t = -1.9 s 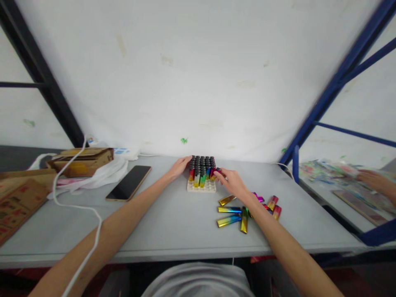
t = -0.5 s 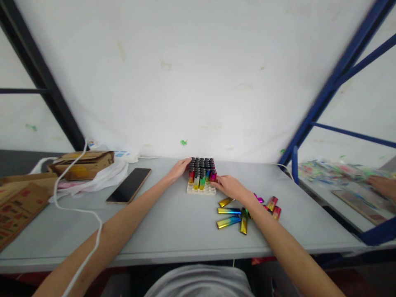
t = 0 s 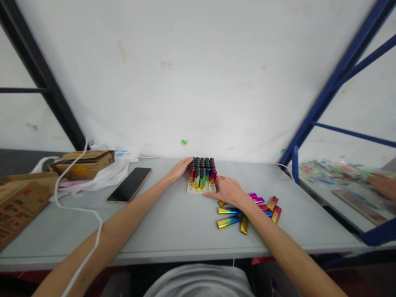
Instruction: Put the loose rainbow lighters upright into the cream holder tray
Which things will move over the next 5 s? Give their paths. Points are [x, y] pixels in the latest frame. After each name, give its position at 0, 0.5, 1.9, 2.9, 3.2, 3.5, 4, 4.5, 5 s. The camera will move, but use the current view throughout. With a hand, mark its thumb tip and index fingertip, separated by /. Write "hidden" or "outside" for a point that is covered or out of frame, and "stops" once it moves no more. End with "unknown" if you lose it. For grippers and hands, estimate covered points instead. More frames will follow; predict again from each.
silver and gold lighter: [226, 201] [226, 201] [225, 173] [213, 185] [199, 183] stops
blue and gold lighter: [229, 210] [229, 210] [229, 210] [229, 210] [229, 210] [229, 210] [229, 210] [229, 193] [222, 171]
right hand: [204, 193]/[215, 183] [205, 193]/[216, 184] [222, 167]/[219, 170] [209, 177]/[213, 184] [201, 182]/[208, 187] [199, 186]/[202, 187] [213, 189]/[217, 192] [230, 197]/[229, 197] [222, 160]/[219, 167]

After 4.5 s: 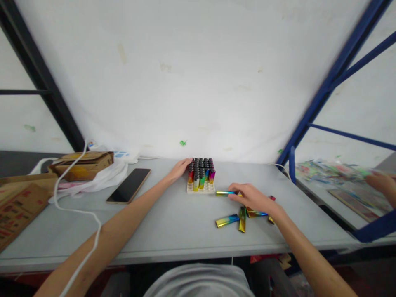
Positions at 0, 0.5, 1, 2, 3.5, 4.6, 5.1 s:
blue and gold lighter: [228, 193] [221, 171] [221, 177] [211, 178] [207, 178] stops
magenta and gold lighter: [247, 196] [247, 196] [247, 196] [247, 196] [246, 196] [221, 175] [220, 171]
right hand: [229, 197]/[228, 197] [221, 161]/[218, 168] [214, 173]/[220, 183] [207, 179]/[207, 177] [250, 195]/[247, 192] [214, 171]/[219, 181] [215, 169]/[213, 174]

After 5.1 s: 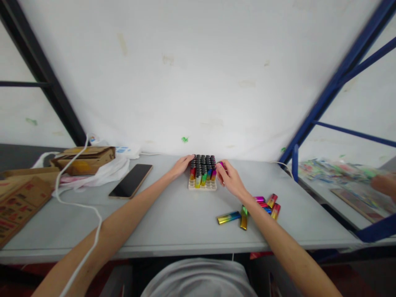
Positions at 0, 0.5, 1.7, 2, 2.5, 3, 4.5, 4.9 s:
magenta and gold lighter: [222, 167] [217, 174] [214, 177] stops
teal and gold lighter: [229, 218] [229, 218] [225, 197] [221, 170] [224, 171] [224, 175] [212, 175] [209, 177]
right hand: [218, 165]/[215, 171] [214, 174]/[213, 172] [225, 205]/[222, 201] [220, 170]/[218, 169] [222, 161]/[221, 171] [216, 172]/[221, 181] [209, 176]/[208, 173] [232, 200]/[225, 193]

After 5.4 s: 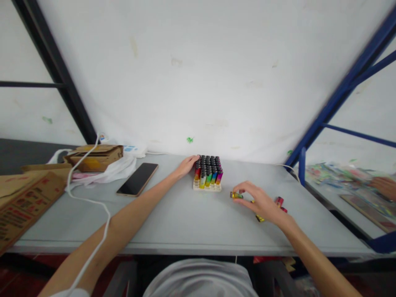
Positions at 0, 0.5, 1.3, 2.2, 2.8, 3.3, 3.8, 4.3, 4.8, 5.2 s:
green and gold lighter: [238, 196] [218, 168] [221, 177] [211, 186] [209, 182] stops
red and gold lighter: [281, 216] [281, 216] [281, 216] [281, 216] [281, 216] [281, 216] [281, 216] [281, 216] [249, 185] [234, 161]
red and gold lighter: [278, 203] [278, 203] [278, 203] [278, 203] [278, 203] [278, 203] [257, 189] [238, 181] stops
magenta and gold lighter: [261, 202] [261, 202] [261, 202] [261, 202] [261, 202] [261, 202] [244, 192] [228, 183] stops
red and gold lighter: [263, 208] [263, 208] [263, 208] [263, 208] [263, 208] [263, 208] [246, 197] [230, 187] stops
blue and gold lighter: [267, 214] [267, 214] [267, 214] [267, 214] [267, 214] [267, 214] [248, 202] [229, 193] stops
right hand: [235, 200]/[234, 195] [222, 170]/[226, 173] [214, 174]/[219, 184] [209, 181]/[212, 183] [209, 185]/[216, 189] [270, 207]/[262, 193] [246, 206]/[239, 190] [238, 172]/[234, 168] [248, 187]/[247, 183] [230, 157]/[228, 162]

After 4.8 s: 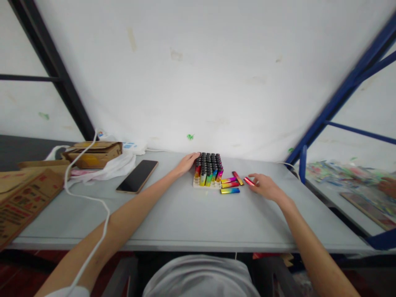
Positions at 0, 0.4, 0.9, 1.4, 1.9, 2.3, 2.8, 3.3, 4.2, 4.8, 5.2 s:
red and gold lighter: [250, 182] [236, 158] [226, 164] [219, 168] [197, 174] [190, 179] [187, 181] [197, 172] stops
right hand: [248, 185]/[247, 180] [231, 154]/[229, 159] unknown

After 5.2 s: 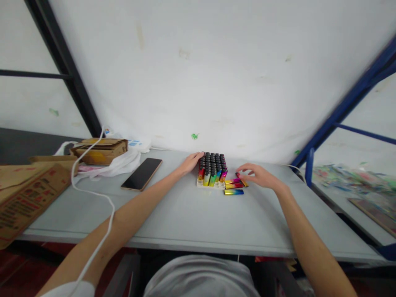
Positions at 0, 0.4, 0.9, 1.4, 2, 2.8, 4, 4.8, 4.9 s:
magenta and gold lighter: [233, 181] [233, 180] [237, 167] [229, 161] [226, 177] [201, 176] stops
red and gold lighter: [234, 186] [234, 186] [234, 186] [234, 186] [234, 186] [234, 186] [234, 186] [239, 163] [239, 158]
right hand: [240, 176]/[236, 173] [236, 183]/[232, 178] [237, 168]/[235, 169] [228, 155]/[225, 164] [217, 172]/[222, 183] [199, 174]/[199, 172] [238, 171]/[236, 170] [241, 157]/[239, 160] [240, 152]/[237, 156]

